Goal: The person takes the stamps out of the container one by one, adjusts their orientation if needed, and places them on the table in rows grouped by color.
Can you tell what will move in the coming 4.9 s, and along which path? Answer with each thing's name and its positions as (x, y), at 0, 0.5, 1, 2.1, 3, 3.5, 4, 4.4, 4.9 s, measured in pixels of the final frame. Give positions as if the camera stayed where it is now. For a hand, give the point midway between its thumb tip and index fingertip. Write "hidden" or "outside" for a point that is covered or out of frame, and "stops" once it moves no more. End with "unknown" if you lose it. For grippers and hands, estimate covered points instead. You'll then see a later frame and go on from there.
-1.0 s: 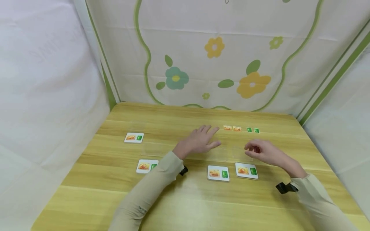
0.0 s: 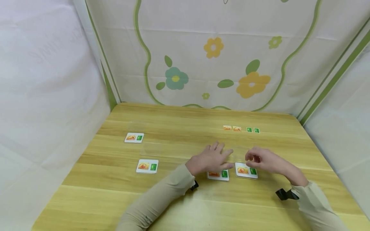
orange picture stamp: (243, 171) (243, 171) (243, 171) (243, 171) (243, 170) (243, 169) (244, 169) (246, 168) (248, 165)
left hand: (235, 159) (238, 168) (238, 171) stops

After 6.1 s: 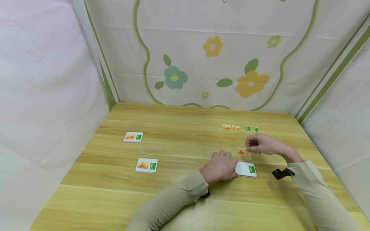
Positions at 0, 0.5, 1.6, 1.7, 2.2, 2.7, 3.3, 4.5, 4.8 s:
orange picture stamp: (242, 151) (241, 148) (236, 141) (235, 141) (232, 137) (230, 134) (226, 132) (221, 128) (220, 127)
right hand: (249, 151) (247, 147) (241, 140) (240, 139) (237, 135) (235, 132) (230, 131) (225, 127) (224, 126)

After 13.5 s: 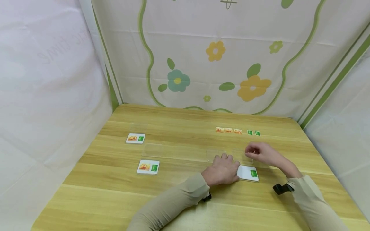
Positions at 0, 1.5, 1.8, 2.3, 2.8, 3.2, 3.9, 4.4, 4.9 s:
right hand: (247, 156) (254, 170) (254, 172) (254, 173) (255, 173) (257, 174) (259, 173) (258, 170) (259, 167)

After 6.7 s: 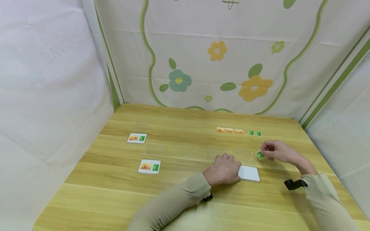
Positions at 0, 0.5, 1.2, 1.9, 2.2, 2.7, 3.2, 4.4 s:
small green stamp: (261, 155) (261, 151) (262, 144) (262, 140) (262, 139) (262, 137) (263, 135) (264, 133)
right hand: (264, 154) (265, 150) (265, 143) (265, 139) (266, 138) (266, 135) (267, 134) (267, 132)

